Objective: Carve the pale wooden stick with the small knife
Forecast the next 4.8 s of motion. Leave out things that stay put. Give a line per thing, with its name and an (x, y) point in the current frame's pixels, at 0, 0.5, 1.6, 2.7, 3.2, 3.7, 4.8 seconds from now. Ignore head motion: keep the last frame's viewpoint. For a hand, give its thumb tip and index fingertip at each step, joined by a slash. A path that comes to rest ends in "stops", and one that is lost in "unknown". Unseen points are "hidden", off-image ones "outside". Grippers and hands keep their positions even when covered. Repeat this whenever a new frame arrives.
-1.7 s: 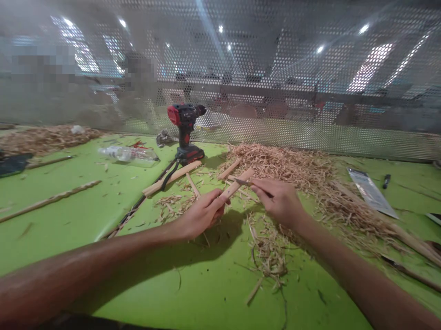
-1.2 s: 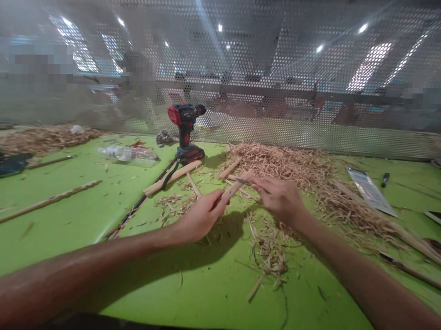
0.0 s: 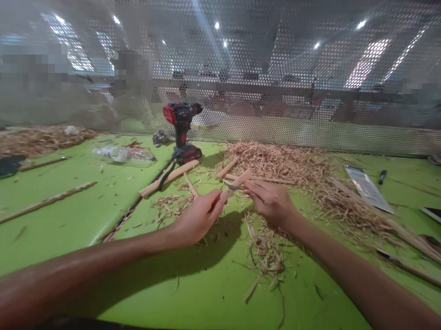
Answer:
pale flat wooden stick: (228, 192) (230, 191) (211, 191) (209, 191) (205, 196) (198, 192) (208, 218)
small carving knife: (238, 188) (240, 187) (255, 171) (218, 178) (240, 175) (211, 183) hidden
left hand: (227, 198)/(221, 210) (228, 197)/(221, 209) (203, 208)/(200, 219) (213, 195)/(215, 203) (211, 208)/(214, 212) (208, 197)/(209, 211) (220, 235)/(220, 239)
right hand: (247, 191)/(243, 185) (250, 188)/(245, 183) (255, 178)/(249, 178) (223, 170)/(227, 173) (250, 166)/(245, 168) (223, 179)/(226, 186) (269, 161)/(269, 164)

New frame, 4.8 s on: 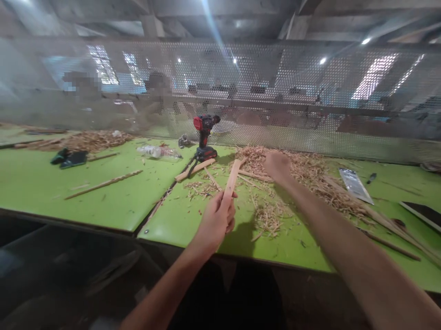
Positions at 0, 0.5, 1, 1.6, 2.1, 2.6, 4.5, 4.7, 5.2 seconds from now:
pale flat wooden stick: (230, 185) (235, 185) (232, 186) (233, 182) (228, 182) (226, 181) hidden (243, 187) (241, 187)
small carving knife: hidden (241, 177) (240, 173) (253, 169) (235, 174) hidden hidden (264, 167) (245, 183)
left hand: (238, 193)/(237, 200) (239, 190)/(240, 198) (235, 192)/(235, 199) (238, 190)/(237, 198) (233, 187)/(234, 194) (227, 192)/(232, 199) unknown
right hand: (270, 160)/(271, 163) (249, 169)/(250, 177) (243, 169)/(245, 174) (260, 166)/(257, 169) (244, 163)/(245, 171) (264, 162)/(264, 163) (289, 160)/(287, 163) (272, 166)/(268, 173) (251, 167)/(255, 177)

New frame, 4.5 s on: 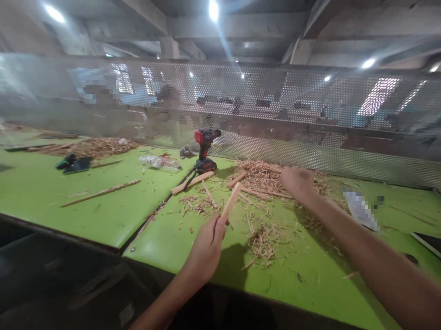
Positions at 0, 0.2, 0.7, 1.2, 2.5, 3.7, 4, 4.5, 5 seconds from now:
pale flat wooden stick: hidden (234, 207) (233, 207) (244, 222) (232, 215) (246, 228) (236, 217) (235, 216) (238, 213)
small carving knife: hidden (260, 184) (239, 200) hidden (242, 200) (243, 209) (243, 211) (240, 216) (263, 191)
right hand: (286, 178)/(284, 181) (267, 184)/(264, 190) (246, 185)/(251, 195) (270, 179)/(267, 183) (250, 184)/(254, 193) (270, 190)/(266, 193) (253, 198)/(254, 210) (249, 199)/(253, 211) (265, 183)/(262, 194)

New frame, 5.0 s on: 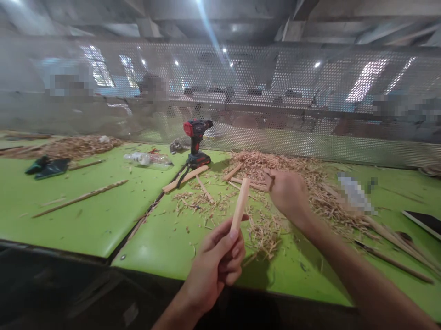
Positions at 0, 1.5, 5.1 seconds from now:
pale flat wooden stick: (239, 209) (229, 205) hidden
small carving knife: (264, 182) (253, 182) (336, 230)
left hand: (240, 229)/(246, 219) (234, 223)/(239, 214) unknown
right hand: (265, 174)/(263, 185) (258, 178)/(257, 185) (316, 212)/(322, 241)

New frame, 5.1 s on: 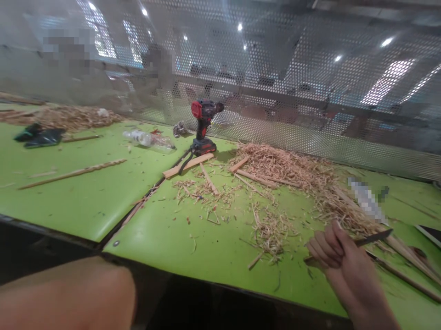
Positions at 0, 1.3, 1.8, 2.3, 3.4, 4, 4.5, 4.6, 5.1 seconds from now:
pale flat wooden stick: hidden hidden hidden hidden (249, 183) (248, 183) (249, 187) (248, 180) (235, 190)
small carving knife: (358, 243) hidden hidden (249, 177) (250, 190) (251, 189) (282, 173) (295, 168) (263, 178)

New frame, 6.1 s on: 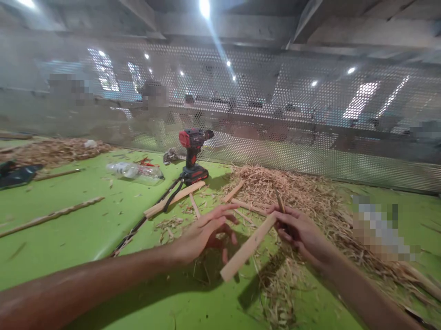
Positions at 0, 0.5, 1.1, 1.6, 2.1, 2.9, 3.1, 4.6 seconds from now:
pale flat wooden stick: (249, 247) (237, 214) (246, 215) (245, 216) (244, 217) (250, 232) (248, 223) (243, 217)
small carving knife: (282, 208) (270, 207) (242, 236) (248, 228) (239, 241) (269, 210) (255, 223) hidden
left hand: (228, 216)/(239, 211) (246, 230)/(233, 237) (254, 243)/(247, 256) (255, 239)/(241, 255) (255, 241)/(246, 251) (256, 259)/(243, 264) (255, 249)/(244, 257) (250, 239)/(237, 255)
right hand: (273, 210)/(268, 213) (272, 212)/(263, 208) (252, 238)/(250, 237) (256, 237)/(246, 227) (255, 242)/(244, 235) (276, 216)/(267, 209) (266, 225)/(256, 220) unknown

